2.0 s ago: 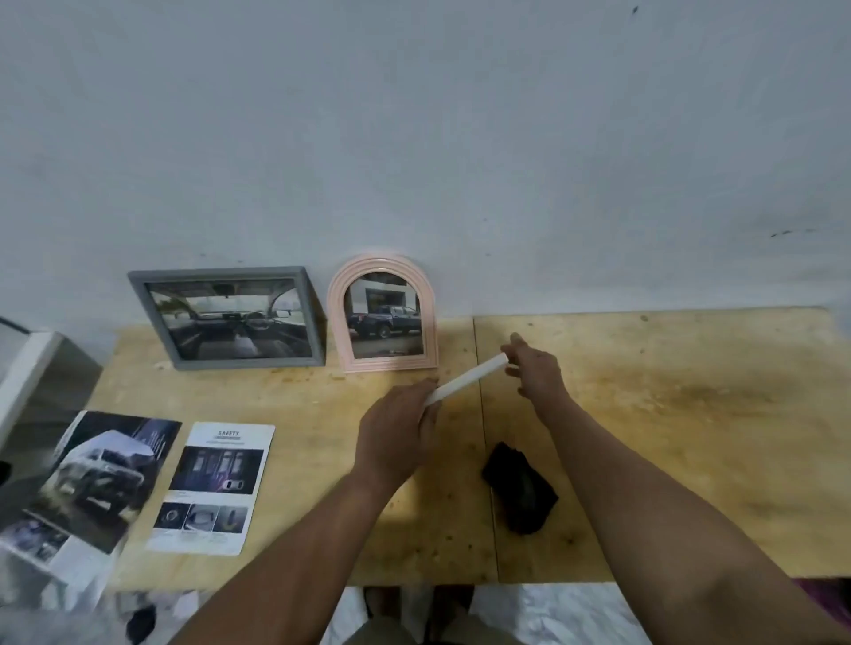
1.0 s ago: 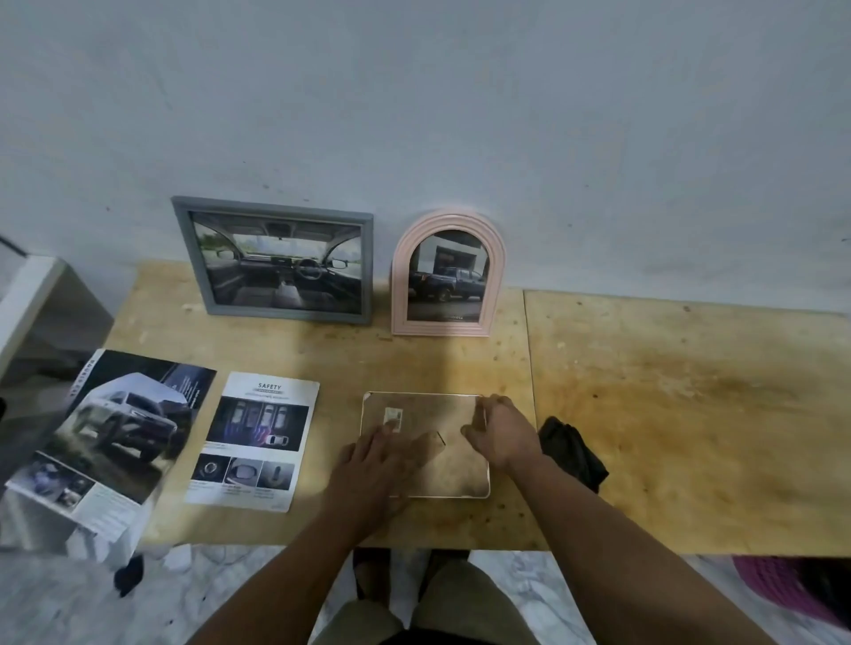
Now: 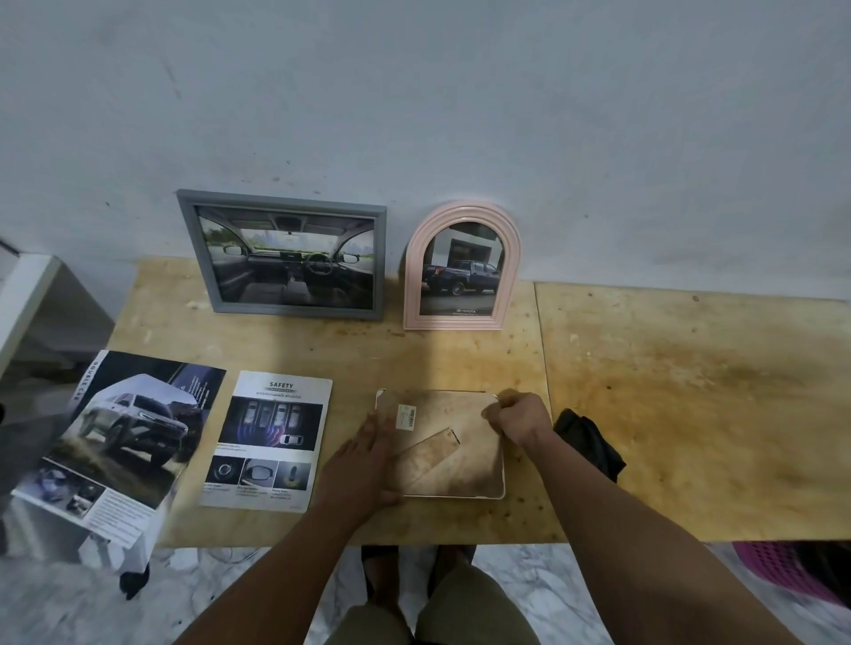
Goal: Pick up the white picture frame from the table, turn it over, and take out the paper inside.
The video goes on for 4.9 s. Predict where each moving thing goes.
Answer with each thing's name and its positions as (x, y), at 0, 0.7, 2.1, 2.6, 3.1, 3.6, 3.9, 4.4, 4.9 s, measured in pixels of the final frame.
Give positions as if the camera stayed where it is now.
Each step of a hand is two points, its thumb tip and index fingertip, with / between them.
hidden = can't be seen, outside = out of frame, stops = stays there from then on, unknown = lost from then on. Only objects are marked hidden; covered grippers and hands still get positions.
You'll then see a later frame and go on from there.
white picture frame: (439, 444) (440, 438) (423, 444) (421, 443) (431, 443) (436, 443) stops
brown backing panel with stand: (439, 444) (442, 438) (595, 372) stops
Double Cab car flyer: hidden hidden (445, 444) (445, 444) (441, 444) (434, 443) (436, 441) (447, 425) (245, 394)
left hand: (406, 496)/(387, 403) (404, 501)/(386, 405) (407, 490)/(392, 401) (411, 490)/(384, 416) (407, 492)/(384, 422) (397, 489)/(383, 422) (397, 489)/(383, 424) (367, 401)/(376, 417) (183, 421)/(195, 420)
right hand: (483, 414)/(495, 411) (494, 406)/(486, 406) (667, 350)/(681, 341) (511, 416)/(503, 395) (478, 433)/(491, 406) (465, 444)/(490, 406) (464, 440)/(482, 405) (488, 417)/(487, 402) (303, 372)/(298, 365)

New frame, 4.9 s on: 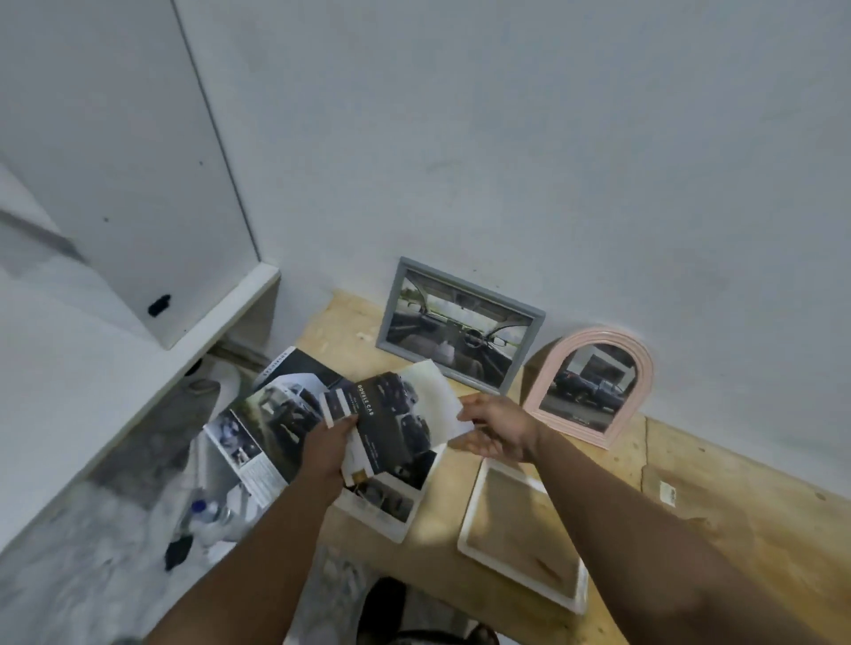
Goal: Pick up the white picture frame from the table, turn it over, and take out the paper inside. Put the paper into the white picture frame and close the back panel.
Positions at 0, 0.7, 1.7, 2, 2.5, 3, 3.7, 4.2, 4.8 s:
white picture frame: (525, 535) (525, 535) (525, 535) (525, 535) (525, 535) (512, 539) (508, 538) (504, 535) (518, 532)
brown backing panel with stand: (698, 521) (698, 521) (698, 521) (698, 521) (698, 521) (698, 521) (697, 528) (675, 530) (700, 524)
Double Cab car flyer: (395, 419) (280, 432) (263, 425) stops
Safety flyer with yellow truck on reverse: (392, 492) (383, 471) (486, 466) (536, 494) (523, 533) (524, 532) (524, 534) (522, 533) (531, 533)
left hand: (356, 421)/(359, 424) (258, 468)/(233, 449) (459, 438)/(460, 449) (494, 466)/(493, 455) (481, 501)/(484, 476) (490, 505)/(490, 473) (499, 494)/(489, 461) (501, 498)/(490, 461) (519, 507)/(494, 473)
right hand: (460, 418)/(453, 411) (364, 416)/(375, 397) (529, 456)/(536, 450) (589, 516)/(594, 515) (594, 571)/(587, 562) (589, 559)/(593, 546) (672, 516)/(670, 515) (702, 528)/(751, 548) (783, 545)/(784, 539)

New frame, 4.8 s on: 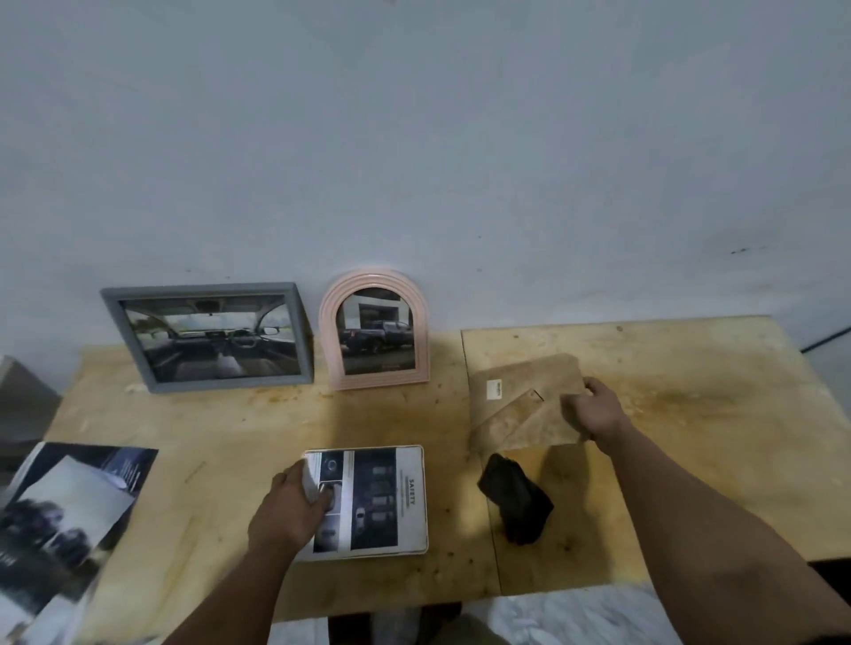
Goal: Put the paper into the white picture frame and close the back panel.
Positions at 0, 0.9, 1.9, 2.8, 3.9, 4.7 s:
brown backing panel with stand: (528, 403) (362, 497) (359, 502) stops
left hand: (332, 489)/(307, 465) (295, 528)/(304, 505) (328, 516)/(326, 466) (332, 527)/(326, 468) (299, 547)/(306, 495) (287, 617)/(312, 536)
right hand: (567, 398)/(572, 390) (399, 488)/(418, 475) (397, 505)/(401, 460) (368, 520)/(398, 466) (394, 539)/(410, 491) (367, 589)/(388, 526)

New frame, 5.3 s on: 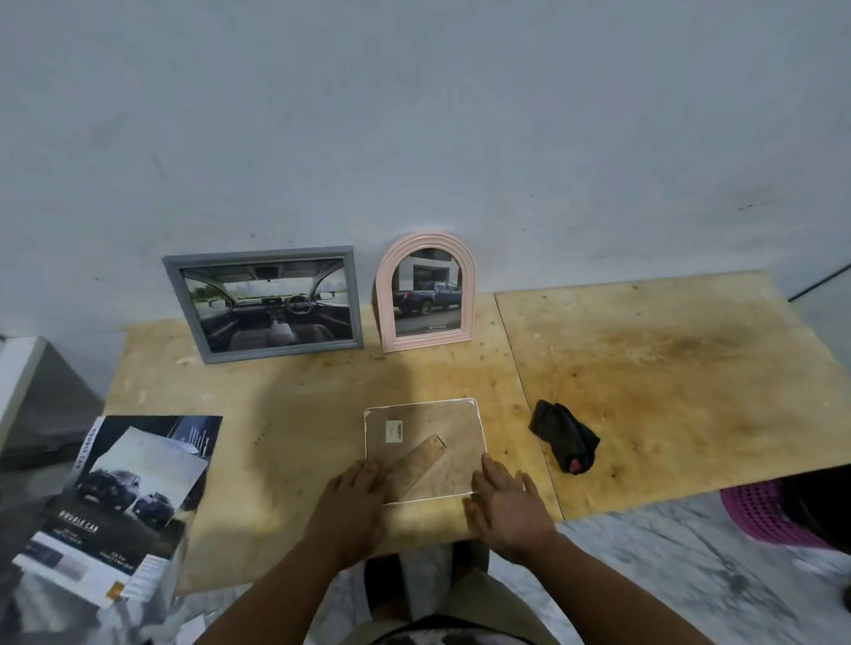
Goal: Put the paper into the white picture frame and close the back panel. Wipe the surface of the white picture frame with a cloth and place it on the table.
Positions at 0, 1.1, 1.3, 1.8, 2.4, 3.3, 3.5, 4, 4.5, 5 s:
white picture frame: (427, 451) (436, 427) (436, 406) (429, 431) (427, 437) stops
brown backing panel with stand: (427, 451) (435, 422) (439, 412) hidden hidden hidden hidden hidden hidden hidden
black cloth: (565, 436) (565, 436) (565, 436) (551, 435) (551, 435) (504, 437) (471, 443) (412, 386) (399, 432) (411, 387)
left hand: (368, 562)/(385, 500) (391, 473)/(394, 450) (403, 429)/(402, 431) (395, 450)/(404, 456) (396, 465)/(392, 472) (402, 479)/(394, 487) (397, 477)/(382, 473) (409, 498)/(382, 445) (405, 502)/(383, 455) (409, 495)/(382, 445)
right hand: (470, 499)/(476, 465) (499, 417)/(493, 409) (505, 368)/(490, 372) (557, 410)/(556, 409) (538, 430)/(558, 408) (503, 442)/(494, 440) (478, 455)/(471, 447) (412, 392)/(412, 380) (410, 442)/(400, 421) (414, 398)/(409, 384)

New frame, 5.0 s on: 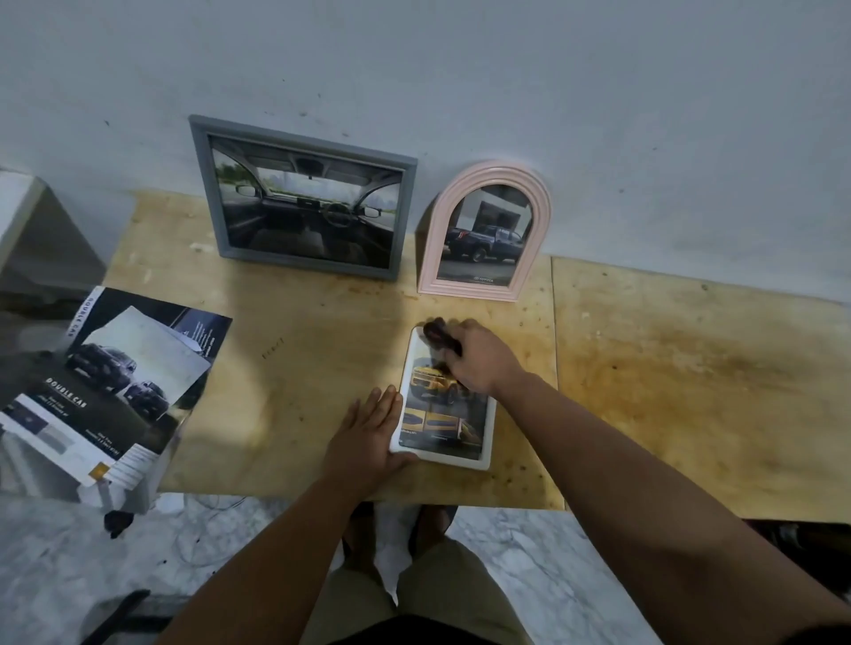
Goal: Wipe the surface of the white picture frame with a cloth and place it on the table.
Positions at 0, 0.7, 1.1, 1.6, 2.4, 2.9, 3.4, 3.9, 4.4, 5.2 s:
black cloth: (441, 338) (415, 426) (452, 347) (431, 414) (461, 369) (454, 374) (439, 416) (426, 378) (479, 362) (437, 373)
left hand: (417, 450)/(398, 392) (414, 451)/(399, 395) (415, 452)/(398, 392) (413, 454)/(395, 400) (415, 453)/(396, 390) (416, 452)/(398, 391) (415, 460)/(393, 414) (414, 454)/(398, 394) (415, 451)/(397, 391) (413, 453)/(395, 399)
right hand: (446, 353)/(441, 335) (425, 443)/(410, 420) (461, 362)/(453, 338) (437, 433)/(424, 413) (465, 381)/(478, 349) (457, 399)/(454, 363) (457, 415)/(434, 398) (429, 397)/(429, 372) (476, 362)/(479, 355) (444, 362)/(435, 350)

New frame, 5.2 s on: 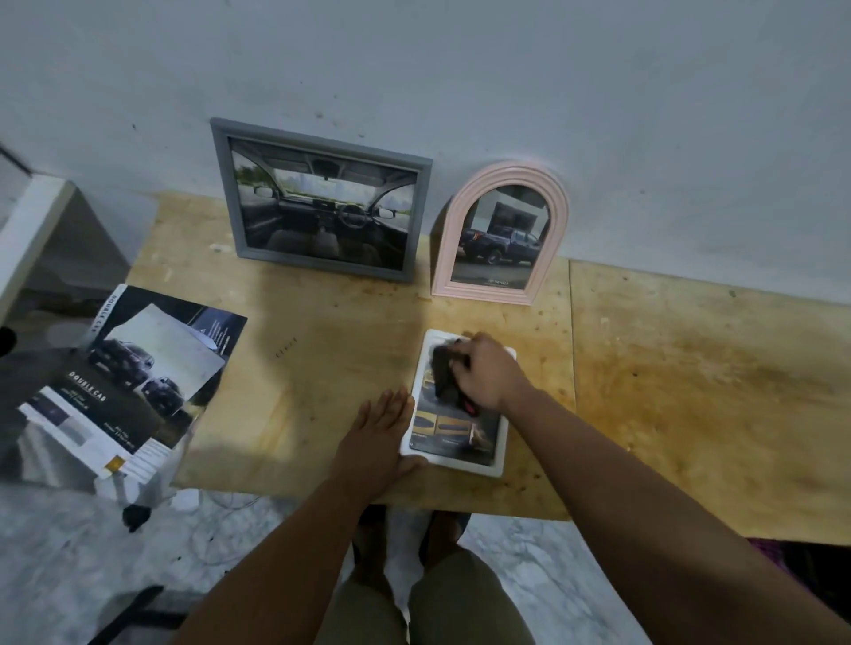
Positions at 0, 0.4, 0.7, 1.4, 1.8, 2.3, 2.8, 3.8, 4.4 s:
black cloth: (448, 375) (427, 417) (427, 436) (420, 431) (486, 419) (489, 370) (455, 443) (472, 444) (491, 366)
left hand: (423, 457)/(406, 402) (424, 456)/(409, 395) (425, 454)/(409, 396) (421, 462)/(403, 421) (426, 459)/(408, 396) (425, 456)/(408, 394) (425, 457)/(408, 396) (428, 455)/(419, 391) (428, 454)/(419, 391)
right hand: (457, 365)/(448, 353) (435, 427)/(427, 404) (430, 444)/(426, 424) (425, 451)/(418, 438) (477, 404)/(472, 393) (501, 390)/(498, 368) (458, 468)/(453, 446) (475, 460)/(471, 446) (488, 375)/(499, 363)

